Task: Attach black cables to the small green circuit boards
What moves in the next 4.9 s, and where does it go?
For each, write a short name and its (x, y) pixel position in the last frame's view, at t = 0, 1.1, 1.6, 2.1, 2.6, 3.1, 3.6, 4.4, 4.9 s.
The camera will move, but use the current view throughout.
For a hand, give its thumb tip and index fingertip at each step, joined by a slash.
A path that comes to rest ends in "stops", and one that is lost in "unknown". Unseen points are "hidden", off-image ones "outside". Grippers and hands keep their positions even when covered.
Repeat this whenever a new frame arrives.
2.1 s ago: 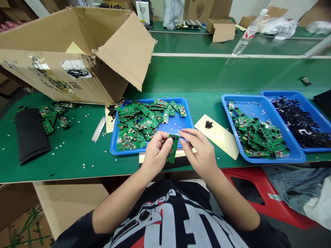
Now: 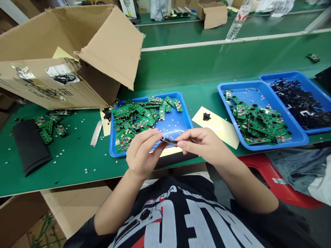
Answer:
small green circuit board: (167, 141) (167, 146) (169, 148) (169, 139) (171, 137) (172, 141) (171, 138) (183, 143) (208, 129)
thin black strip: (173, 141) (179, 137) (178, 143) (192, 140) (180, 139) (176, 142) (175, 136) (196, 137) (219, 125)
left hand: (166, 141)/(165, 137) (165, 143)/(176, 138) (172, 146)/(172, 163) (172, 145)/(176, 132) (170, 139)/(173, 132) (173, 142)/(173, 133) (171, 141)/(177, 128) (178, 134)/(177, 132) (175, 132)/(174, 124)
right hand: (175, 147)/(172, 145) (174, 138)/(173, 142) (180, 139)/(176, 146) unknown

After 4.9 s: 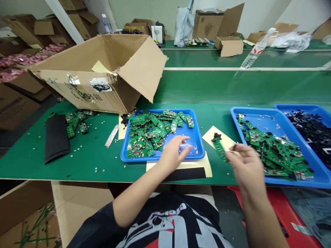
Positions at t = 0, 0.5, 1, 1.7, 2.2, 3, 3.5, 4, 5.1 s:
small green circuit board: (221, 149) (276, 143) hidden hidden hidden hidden hidden hidden hidden
small green circuit board: hidden hidden (175, 145) (178, 148) (182, 160) (186, 159) (186, 160) (186, 161) (183, 158)
thin black strip: (233, 147) (292, 141) (215, 153) (194, 146) (192, 147) (192, 148) stops
left hand: (187, 146)/(187, 139) (150, 138)/(154, 135) (176, 149)/(174, 139) (172, 151)/(179, 149) (186, 157)/(187, 147) (190, 156)/(189, 147) (190, 156)/(191, 148) (188, 153)/(189, 149) (186, 152)/(186, 154)
right hand: (229, 152)/(237, 148) (284, 141)/(286, 136) (206, 148)/(203, 146) (189, 152)/(193, 144) (190, 153)/(193, 145) (195, 152)/(190, 139) (194, 152)/(192, 158) (193, 152)/(189, 158) (195, 150)/(193, 152)

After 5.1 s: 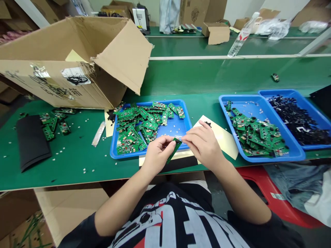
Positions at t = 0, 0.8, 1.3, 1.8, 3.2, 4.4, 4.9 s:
small green circuit board: (173, 149) (176, 141) (173, 142) (176, 147) (176, 148) (180, 145) (179, 147)
thin black strip: (180, 140) (183, 139) (182, 147) (179, 149) (187, 141) (184, 143) (181, 148)
left hand: (175, 143)/(176, 145) (175, 143)/(182, 140) (174, 145)/(175, 137) (178, 150)/(178, 141) (178, 140)/(177, 141) (178, 149)/(184, 139) (178, 152)/(181, 144)
right hand: (184, 140)/(182, 142) (202, 126)/(187, 133) (182, 144)/(177, 141) (180, 150)/(180, 149) (186, 141)/(181, 143) (185, 148)/(182, 143) (183, 150)/(183, 151)

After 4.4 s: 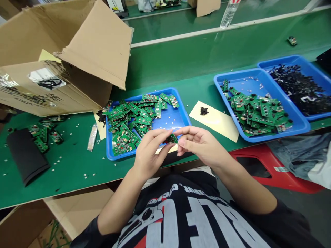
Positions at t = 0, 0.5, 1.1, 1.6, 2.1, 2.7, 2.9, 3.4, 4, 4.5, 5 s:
small green circuit board: (172, 139) (171, 142) (173, 140) (173, 137) (173, 133) (170, 133) (170, 134) (176, 139) hidden hidden hidden
left hand: (172, 143)/(175, 132) (173, 146)/(173, 138) (173, 150)/(172, 131) (171, 143)/(178, 128) (172, 141)/(175, 126) (171, 139)/(171, 126) (171, 138)/(173, 127) (171, 134)/(171, 126) (173, 129)/(172, 120) (187, 125)/(190, 116) (198, 118)/(203, 112)
right hand: (177, 142)/(175, 136) (175, 144)/(177, 144) (176, 145)/(176, 146) (176, 141)/(177, 140) (177, 137)/(177, 139) (177, 136)/(171, 140) (176, 136)/(172, 141) (178, 130)/(180, 117) (256, 97)/(264, 85) (203, 109)/(198, 106) (201, 107)/(203, 106)

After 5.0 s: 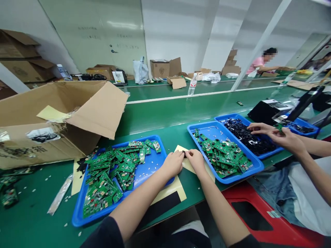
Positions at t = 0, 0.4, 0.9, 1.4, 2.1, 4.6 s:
thin black strip: hidden hidden hidden hidden (124, 240) (201, 183)
clump of black scraps: (184, 154) (184, 157) (186, 157) (196, 160) (185, 167) (185, 167)
left hand: (181, 163)/(186, 158) (183, 166)/(185, 160) (114, 227)/(116, 225) (120, 247)/(113, 224) outside/(109, 235) (92, 227)/(93, 224)
right hand: (184, 152)/(186, 151) (185, 153)/(189, 157) (188, 155)/(190, 157) (191, 157)/(195, 158) (126, 240)/(120, 245) (198, 190)/(203, 181)

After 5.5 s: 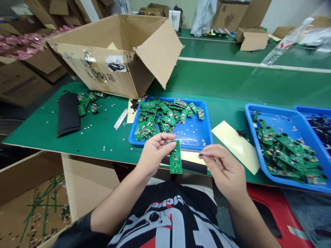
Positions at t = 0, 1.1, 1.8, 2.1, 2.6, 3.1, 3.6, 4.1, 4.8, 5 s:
small green circuit board: (175, 158) (192, 159) (189, 159) (186, 160) (182, 163) (182, 153) (182, 149) (190, 150) (194, 155) (189, 147)
thin black strip: (212, 158) (193, 146) (193, 146) (193, 147) (192, 151) (205, 143) (209, 148) (220, 149) (226, 139) (216, 152)
left hand: (178, 144)/(175, 139) (190, 150)/(194, 140) (188, 148)/(192, 142) (188, 151)/(191, 135) (188, 153)/(194, 139) (183, 153)/(190, 133) (184, 150)/(188, 148) (189, 149)/(194, 148) (198, 155)/(202, 153) (194, 154)/(198, 142)
right hand: (205, 158)/(201, 158) (196, 149)/(191, 149) (195, 146)/(192, 133) (196, 149)/(192, 147) (198, 148)/(190, 148) (207, 141)/(203, 138) (227, 151)/(221, 147) (236, 154)/(230, 148) (241, 134)/(234, 130) (231, 154)/(223, 153)

